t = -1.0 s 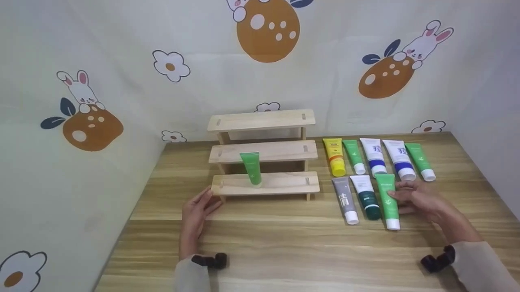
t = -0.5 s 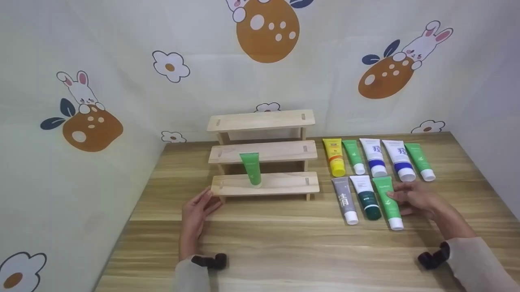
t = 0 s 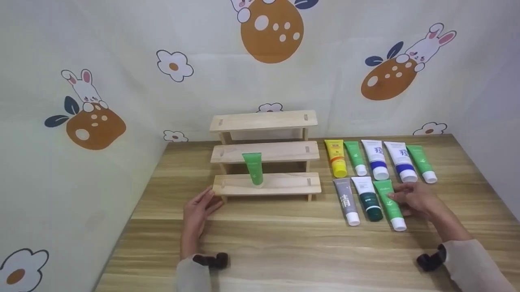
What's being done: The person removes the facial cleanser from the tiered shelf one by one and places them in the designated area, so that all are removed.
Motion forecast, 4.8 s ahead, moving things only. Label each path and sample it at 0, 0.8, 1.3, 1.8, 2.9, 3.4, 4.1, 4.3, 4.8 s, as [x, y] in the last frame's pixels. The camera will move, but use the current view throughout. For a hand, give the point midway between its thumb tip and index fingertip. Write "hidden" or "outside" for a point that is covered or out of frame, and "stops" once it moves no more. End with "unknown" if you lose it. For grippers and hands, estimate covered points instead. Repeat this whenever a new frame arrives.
green cleanser tube with white cap: [254, 169] [254, 169] [254, 169] [254, 169] [254, 169] [255, 169] [268, 172] [281, 170] [313, 167]
right hand: [389, 193] [376, 183] [344, 178] [307, 173] [256, 169] [251, 167] [265, 165] [279, 162] [313, 156]

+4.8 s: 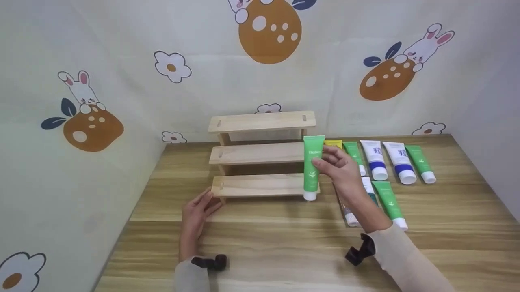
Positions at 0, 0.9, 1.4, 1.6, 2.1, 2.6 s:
green cleanser tube with white cap: [312, 168] [381, 172] [413, 186] [417, 193] [419, 207] [418, 207]
right hand: [312, 156] [383, 161] [411, 172] [415, 176] [416, 189] [415, 191]

